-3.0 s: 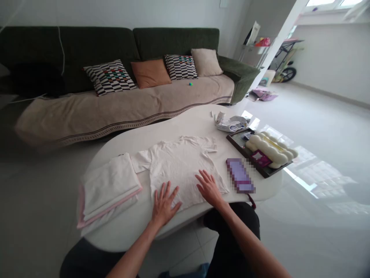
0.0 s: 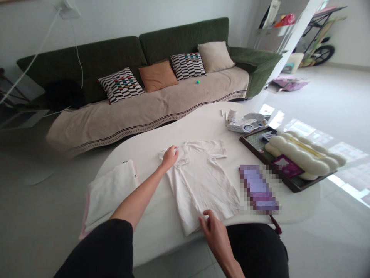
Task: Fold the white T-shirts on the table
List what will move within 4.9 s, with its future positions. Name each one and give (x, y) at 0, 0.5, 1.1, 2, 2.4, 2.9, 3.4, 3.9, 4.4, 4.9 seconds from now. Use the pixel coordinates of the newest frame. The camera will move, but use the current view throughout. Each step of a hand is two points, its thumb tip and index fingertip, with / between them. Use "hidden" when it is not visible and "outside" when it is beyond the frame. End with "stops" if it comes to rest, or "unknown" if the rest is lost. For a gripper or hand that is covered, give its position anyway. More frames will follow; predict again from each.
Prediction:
white T-shirt with cartoon print: (199, 181) (202, 181) (205, 180) (202, 189) (201, 187) (199, 189) (196, 190) (179, 194) (182, 195) (185, 194)
left hand: (178, 152)/(178, 149) (177, 169)/(174, 159) unknown
right hand: (203, 218)/(204, 220) (209, 220)/(205, 223) (213, 215)/(211, 214) (163, 240)/(167, 213) (178, 218)/(179, 198) (224, 152)/(226, 149) (218, 150)/(220, 149) (179, 171)/(180, 168) (201, 230)/(199, 229) (198, 161)/(195, 160)

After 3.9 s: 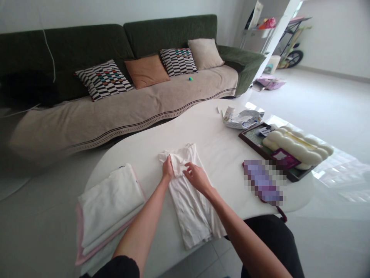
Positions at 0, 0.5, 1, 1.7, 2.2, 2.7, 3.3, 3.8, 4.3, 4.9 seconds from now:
white T-shirt with cartoon print: (193, 197) (194, 195) (195, 194) (196, 193) (192, 193) (192, 203) (190, 205) (190, 211) (186, 188) (185, 184)
left hand: (172, 157)/(175, 163) (175, 154)/(175, 155) (174, 166)/(170, 158) (176, 167)/(173, 159) (197, 206)/(194, 188) (186, 262)/(201, 244) (183, 270)/(197, 249) outside/(200, 267) (172, 175)/(171, 171) (166, 170)/(166, 166)
right hand: (186, 172)/(186, 168) (217, 231)/(215, 230) (204, 160)/(200, 159) (196, 149)/(194, 144) (200, 200)/(195, 185) (217, 262)/(207, 223) (218, 249)/(206, 237) (223, 259)/(210, 253) (196, 172)/(195, 170) (197, 165)/(197, 166)

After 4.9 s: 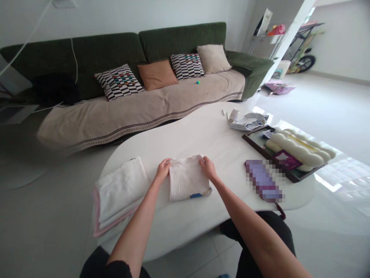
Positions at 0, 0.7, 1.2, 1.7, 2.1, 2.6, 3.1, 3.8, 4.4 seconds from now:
white T-shirt with cartoon print: (188, 178) (190, 177) (192, 175) (189, 175) (189, 217) hidden (192, 214) (210, 203) (214, 129)
left hand: (172, 164)/(172, 161) (173, 163)/(168, 162) (182, 168)/(179, 159) (187, 175)/(184, 164) (186, 184)/(180, 172) (179, 192)/(180, 196) (171, 183)/(166, 175) (175, 190)/(175, 179) (174, 191)/(174, 178)
right hand: (201, 161)/(201, 163) (202, 162)/(201, 164) (196, 166)/(195, 157) (190, 172)/(190, 161) (193, 185)/(191, 170) (175, 214)/(179, 195) (202, 164)/(197, 156) (187, 191)/(188, 175) (209, 140)/(211, 132)

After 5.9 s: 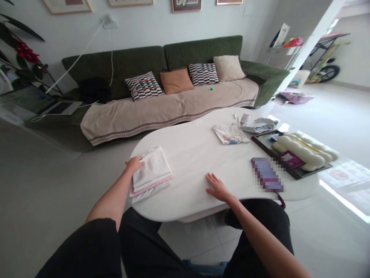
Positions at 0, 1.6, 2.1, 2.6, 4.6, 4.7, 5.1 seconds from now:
white number 7 jersey with navy trim: (150, 168) (192, 149) (281, 138) (201, 143) (207, 168) (206, 168) (204, 170)
left hand: (144, 163)/(143, 160) (131, 142)/(132, 137) (170, 182)/(168, 179) (157, 103)/(155, 103) (192, 162)/(189, 154) stops
right hand: (209, 190)/(206, 176) (248, 99)/(246, 98) unknown

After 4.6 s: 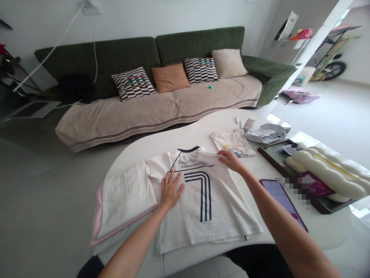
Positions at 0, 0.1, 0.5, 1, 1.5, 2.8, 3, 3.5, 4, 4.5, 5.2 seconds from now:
white number 7 jersey with navy trim: (202, 195) (202, 193) (199, 196) (199, 195) (211, 204) (216, 202) (216, 202) (216, 200) (212, 200) (213, 202) (201, 201)
left hand: (183, 185)/(180, 172) (183, 184)/(180, 173) (183, 185)/(180, 172) (185, 187)/(182, 174) (167, 176)/(166, 170) (184, 152)/(183, 152) (188, 154)/(188, 153) (189, 170)/(188, 162) (192, 176)/(189, 163) (228, 171)/(224, 167) (189, 166)/(191, 166)

